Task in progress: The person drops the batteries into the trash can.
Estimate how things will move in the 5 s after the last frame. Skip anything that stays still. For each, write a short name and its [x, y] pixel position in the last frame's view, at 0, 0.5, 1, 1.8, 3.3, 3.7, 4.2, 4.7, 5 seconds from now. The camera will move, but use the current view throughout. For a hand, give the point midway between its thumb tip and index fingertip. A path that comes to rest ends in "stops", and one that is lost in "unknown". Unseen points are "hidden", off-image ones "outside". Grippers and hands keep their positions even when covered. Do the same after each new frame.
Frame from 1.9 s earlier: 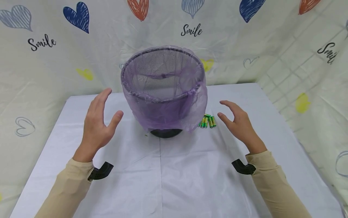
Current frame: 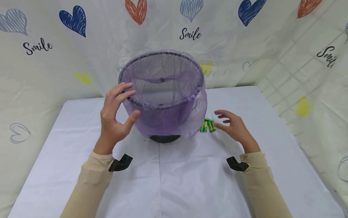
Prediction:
green and yellow battery: [213, 126] [213, 126] [213, 126] [213, 125] [213, 123] [214, 123] [215, 121] stops
right hand: [220, 118] [219, 123] [217, 124] [219, 126] [218, 124] [219, 123] [219, 121] stops

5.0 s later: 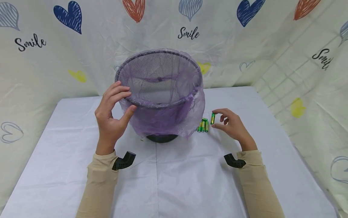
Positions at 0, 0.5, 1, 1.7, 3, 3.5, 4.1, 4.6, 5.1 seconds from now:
green and yellow battery: [213, 119] [213, 117] [214, 117] [214, 116] [215, 113] [215, 111] [216, 108] [216, 105] [214, 100]
right hand: [217, 119] [218, 118] [219, 117] [219, 117] [220, 114] [221, 113] [221, 110] [222, 107] [221, 102]

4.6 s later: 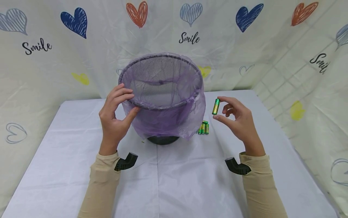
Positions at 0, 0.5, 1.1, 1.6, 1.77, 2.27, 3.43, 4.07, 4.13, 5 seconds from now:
green and yellow battery: [216, 107] [215, 102] [214, 94] [210, 90] [208, 88] [202, 80] [190, 78] [187, 79] [187, 79] hidden
right hand: [222, 108] [221, 104] [219, 97] [216, 91] [214, 89] [207, 81] [195, 78] [192, 80] [192, 80] [193, 82]

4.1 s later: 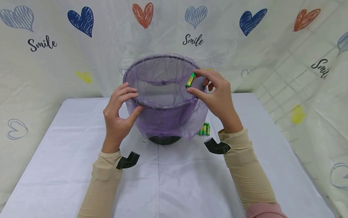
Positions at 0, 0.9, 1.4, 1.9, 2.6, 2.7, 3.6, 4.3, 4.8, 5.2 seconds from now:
right hand: [196, 81] [197, 83] [204, 87] [206, 92] [201, 102] [200, 103] [206, 110] [215, 113] [217, 115] [216, 116]

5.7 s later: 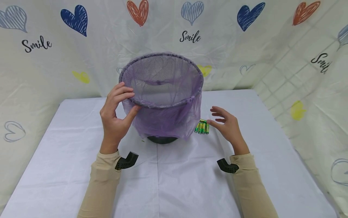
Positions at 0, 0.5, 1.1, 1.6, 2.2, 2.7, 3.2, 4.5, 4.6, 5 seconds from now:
right hand: [214, 114] [214, 115] [212, 117] [211, 117] stops

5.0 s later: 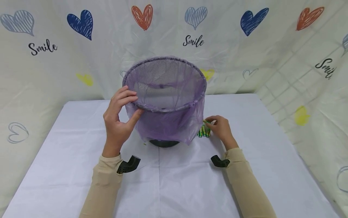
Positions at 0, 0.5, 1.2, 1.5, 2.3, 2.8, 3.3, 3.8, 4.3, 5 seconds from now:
green and yellow battery: [207, 123] [207, 122] [207, 119] [208, 117] [209, 113] [212, 112] [216, 108] [217, 107] [215, 102] [214, 97]
right hand: [211, 122] [212, 121] [213, 119] [215, 118] [217, 115] [219, 113] [223, 111] [224, 109] [223, 104] [221, 100]

